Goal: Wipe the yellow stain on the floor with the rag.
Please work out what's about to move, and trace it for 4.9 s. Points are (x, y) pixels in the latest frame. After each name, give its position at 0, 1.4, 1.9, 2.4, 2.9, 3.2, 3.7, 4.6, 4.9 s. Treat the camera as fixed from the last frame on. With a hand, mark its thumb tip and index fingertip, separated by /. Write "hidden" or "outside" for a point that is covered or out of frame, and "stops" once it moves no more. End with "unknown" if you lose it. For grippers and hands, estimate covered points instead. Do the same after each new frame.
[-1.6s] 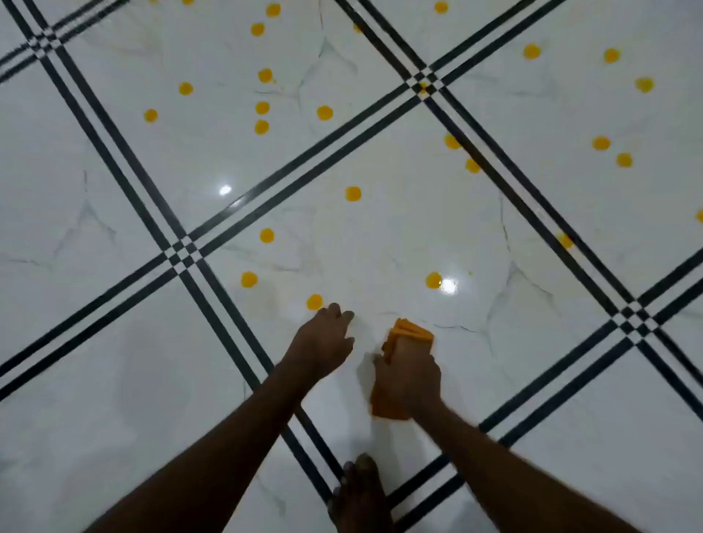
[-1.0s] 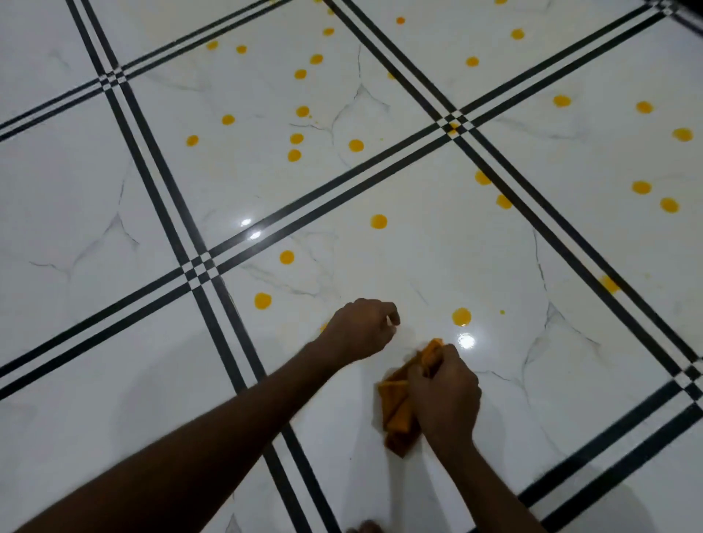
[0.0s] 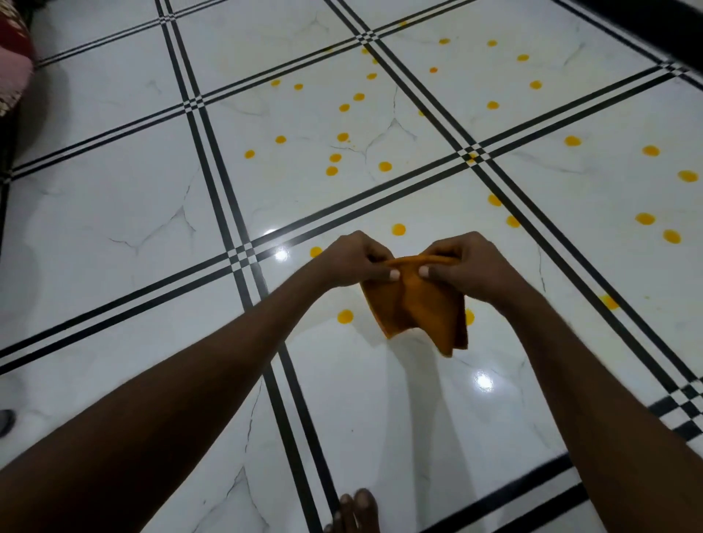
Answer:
orange rag: (417, 301) (420, 297) (342, 315) (363, 282) (331, 290) (300, 308) (291, 284) (378, 262) (437, 238)
left hand: (397, 274)/(394, 272) (272, 299)/(255, 271) (269, 302)/(246, 269) (261, 285)/(234, 258) (243, 283)/(235, 259) (249, 282)/(235, 257) (245, 285)/(235, 255) (342, 252)/(328, 217) (341, 259)/(332, 216)
right hand: (420, 266)/(416, 262) (391, 309)/(410, 274) (315, 329)/(327, 290) (332, 281)/(356, 254) (305, 307)/(307, 270) (269, 325)/(276, 284) (263, 307)/(260, 267) (348, 275)/(353, 239) (406, 247)/(418, 216)

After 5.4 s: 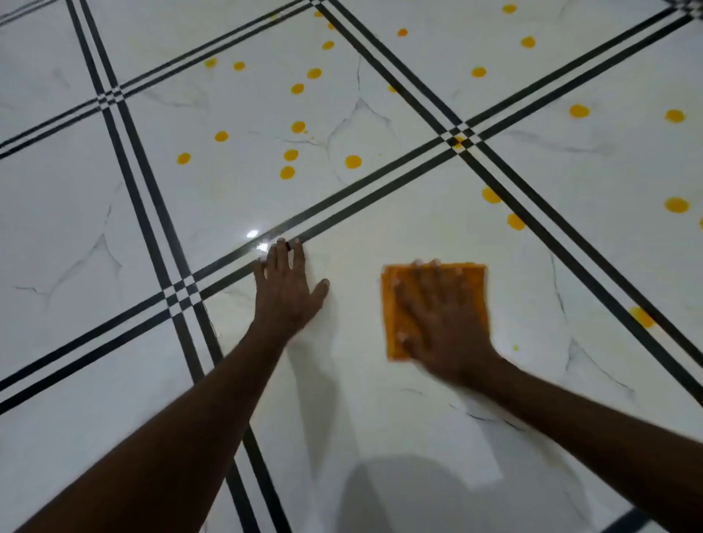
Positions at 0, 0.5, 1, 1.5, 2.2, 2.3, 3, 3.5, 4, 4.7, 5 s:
orange rag: (435, 312) (508, 338) (471, 368) (511, 332) (634, 348) (567, 332) (595, 326) (556, 303) (504, 257) (514, 183) (441, 197)
left hand: (328, 279)/(296, 241) (395, 310)/(362, 265) (402, 307)/(366, 264) (400, 307)/(366, 264) (449, 309)/(431, 263) (454, 310)/(443, 265) (476, 319)/(467, 263) (441, 283)/(412, 221) (421, 276)/(382, 209) (402, 255)/(401, 185) (405, 250)/(376, 185)
right hand: (399, 330)/(400, 279) (464, 342)/(488, 292) (430, 386)/(435, 328) (471, 342)/(482, 291) (582, 327)/(630, 301) (516, 333)/(540, 286) (557, 322)/(573, 282) (515, 307)/(534, 264) (467, 260)/(485, 219) (472, 176)/(493, 163) (407, 205)/(420, 168)

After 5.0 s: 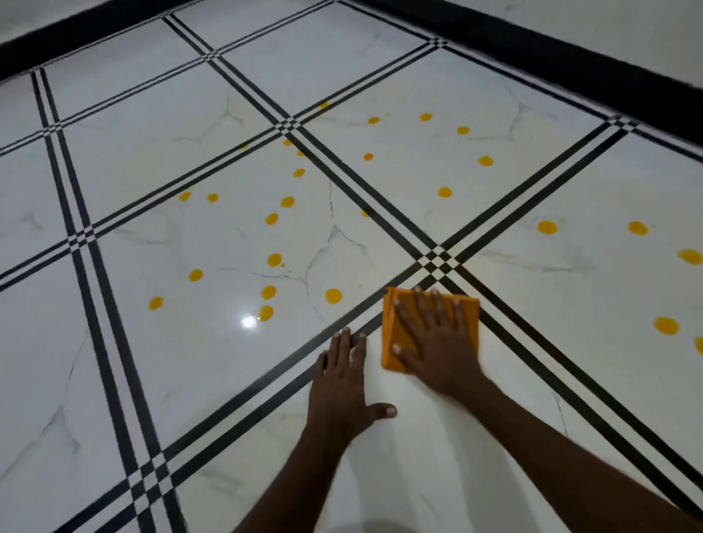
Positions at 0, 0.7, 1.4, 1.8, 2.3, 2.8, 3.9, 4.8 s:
orange rag: (429, 333) (496, 320) (503, 351) outside outside (622, 363) (613, 358) (663, 369)
left hand: (400, 403)/(360, 328) (393, 410)/(341, 343) (440, 415)/(408, 342) (524, 447)/(507, 357) (523, 413)/(511, 337) (516, 405)/(507, 336) (526, 362)/(512, 315) (539, 354)/(532, 304)
right hand: (396, 345)/(404, 300) (459, 327)/(473, 289) (467, 351)/(487, 312) (645, 376)/(669, 345) (661, 407)/(683, 372) (636, 345)/(657, 326) (574, 368)/(583, 333) (617, 351)/(635, 318)

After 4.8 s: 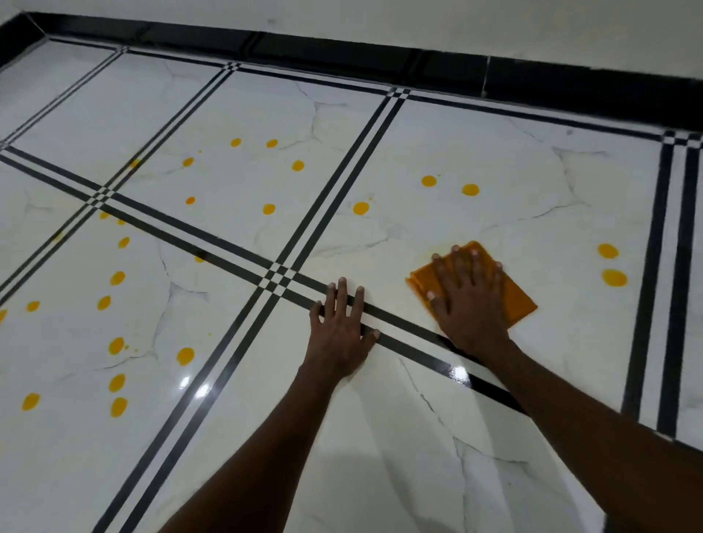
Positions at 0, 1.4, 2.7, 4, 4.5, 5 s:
orange rag: (471, 293) (551, 253) (582, 327) (524, 271) (419, 235) (373, 202)
left hand: (377, 327)/(359, 284) (461, 329)/(437, 277) (460, 310)/(445, 251) (379, 282)/(355, 241) (378, 273)/(341, 226) (377, 273)/(343, 240)
right hand: (435, 294)/(442, 259) (518, 250)/(521, 221) (540, 309)/(570, 275) (487, 268)/(498, 235) (387, 237)/(405, 206) (344, 206)/(357, 181)

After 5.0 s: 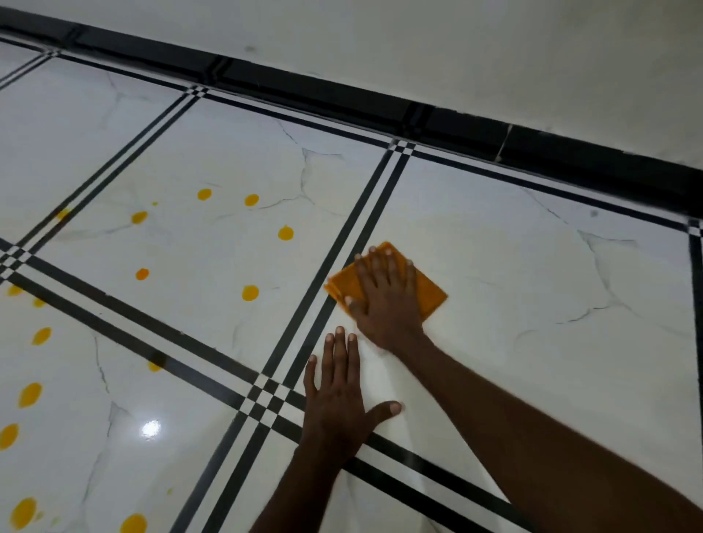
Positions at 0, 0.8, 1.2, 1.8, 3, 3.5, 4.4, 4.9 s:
orange rag: (386, 289) (458, 278) (387, 327) (350, 301) (267, 365) (216, 442) (174, 463) (217, 435)
left hand: (400, 397)/(349, 339) (343, 376)/(301, 322) (340, 376)/(288, 324) (338, 370)/(288, 320) (212, 446)/(156, 407) (67, 500)/(74, 482) outside outside/(110, 524)
right hand: (350, 296)/(363, 260) (418, 275)/(435, 246) (351, 341)/(360, 295) (307, 306)/(323, 266) (233, 386)/(224, 336) (181, 478)/(165, 425) (139, 504)/(120, 447) (171, 467)/(172, 406)

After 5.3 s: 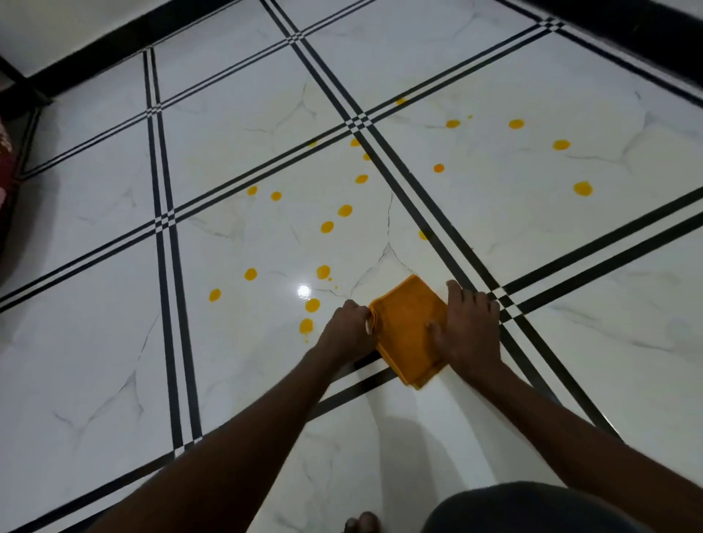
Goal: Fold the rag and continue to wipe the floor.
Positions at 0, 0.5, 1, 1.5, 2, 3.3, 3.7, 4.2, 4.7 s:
orange rag: (412, 331) (438, 247) (473, 114) (489, 99) (478, 46) (540, 52) (516, 12) (454, 127) (383, 224)
left hand: (374, 335)/(366, 323) (433, 270)/(416, 248) (483, 99)/(465, 106) outside outside outside outside (397, 73)/(394, 74) (343, 248)/(350, 244)
right hand: (431, 325)/(452, 296) (431, 220)/(439, 210) (478, 40)/(475, 75) (542, 32)/(521, 59) outside outside outside (517, 68)/(532, 49) (430, 256)/(421, 251)

